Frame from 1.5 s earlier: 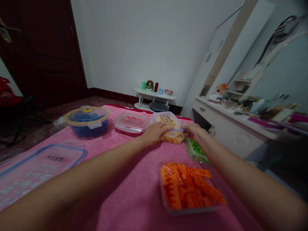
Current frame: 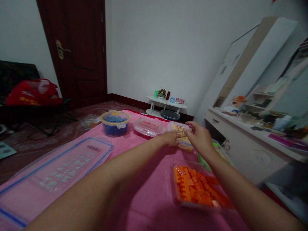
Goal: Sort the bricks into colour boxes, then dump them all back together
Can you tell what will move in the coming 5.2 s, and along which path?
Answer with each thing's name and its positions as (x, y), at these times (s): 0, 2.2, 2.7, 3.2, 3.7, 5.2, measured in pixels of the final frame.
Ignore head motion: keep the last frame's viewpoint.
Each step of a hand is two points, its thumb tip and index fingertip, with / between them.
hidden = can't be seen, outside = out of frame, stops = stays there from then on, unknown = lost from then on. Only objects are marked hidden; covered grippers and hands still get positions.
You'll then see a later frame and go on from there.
clear box for orange bricks: (198, 188) (198, 188) (200, 193) (206, 198) (203, 196) (175, 163)
clear plastic lid: hidden (200, 144) (203, 170) (205, 189) (204, 190) (176, 158)
large blue-rimmed lid: (60, 176) (60, 176) (60, 176) (60, 176) (60, 176) (99, 196)
bunch of orange bricks: (197, 188) (197, 188) (199, 191) (205, 196) (201, 194) (174, 160)
left hand: (181, 142)/(185, 135) (142, 150)/(146, 149) outside/(237, 206) (175, 163)/(168, 168) (177, 173)/(174, 160) (105, 160)/(113, 148)
right hand: (186, 130)/(186, 124) (248, 170)/(247, 178) unknown

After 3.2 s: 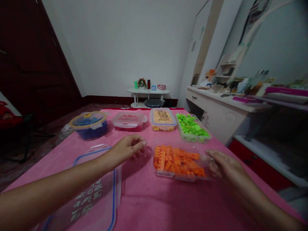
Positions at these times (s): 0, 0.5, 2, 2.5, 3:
clear box for orange bricks: (179, 164) (179, 163) (154, 144) stops
clear plastic lid: (182, 157) (180, 158) (155, 140) stops
large blue-rimmed lid: (87, 196) (87, 196) (68, 205) hidden (208, 109)
bunch of orange bricks: (178, 162) (178, 162) (154, 143) stops
left hand: (150, 144)/(146, 151) (156, 153)/(155, 142) (84, 165)/(92, 151) unknown
right hand: (208, 150)/(209, 157) (205, 158)/(208, 164) (114, 218)/(109, 216) (104, 196)/(110, 200) (213, 118)/(216, 120)

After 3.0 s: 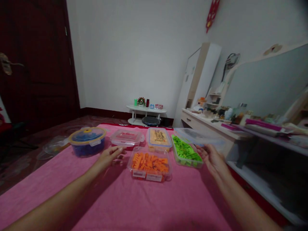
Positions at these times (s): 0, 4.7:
clear box for orange bricks: (150, 166) (145, 151)
large blue-rimmed lid: (198, 136) (187, 153)
bunch of orange bricks: (150, 164) (144, 152)
left hand: (124, 149)/(126, 150) (129, 147)/(132, 140)
right hand: (203, 144)/(206, 146) (155, 158)/(157, 140)

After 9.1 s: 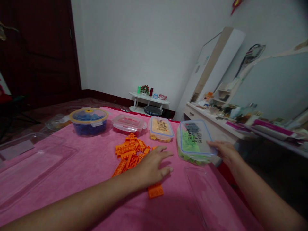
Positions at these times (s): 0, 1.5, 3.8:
large blue-rimmed lid: (196, 137) hidden (197, 196)
clear box for green bricks: (194, 148) (194, 148) (126, 164)
bunch of green bricks: (192, 144) (192, 144) (122, 165)

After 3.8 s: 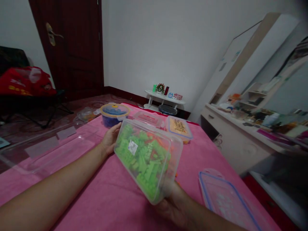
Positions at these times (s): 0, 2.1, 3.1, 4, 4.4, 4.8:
small blue-rimmed lid: (180, 127) (180, 127) (184, 118) (236, 193) outside outside
clear box for green bricks: (147, 158) (211, 147) (219, 146) stops
left hand: (123, 125)/(131, 126) (164, 154)/(164, 145) (161, 150)/(161, 145) (209, 172)/(208, 170) (242, 190)/(229, 188) (221, 226)/(210, 186)

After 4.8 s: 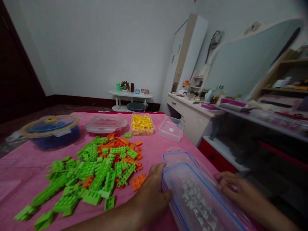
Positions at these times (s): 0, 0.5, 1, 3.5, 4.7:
small blue-rimmed lid: (200, 200) (192, 186) (167, 167) (202, 182) (182, 163)
left hand: (172, 192)/(167, 163) (178, 191)/(180, 180) (150, 171)/(152, 159) (192, 182)/(187, 196) (101, 133)/(107, 133)
right hand: (218, 184)/(226, 193) (210, 162)/(211, 168) (199, 172)/(202, 170) (226, 181)/(228, 178) (149, 128)/(152, 130)

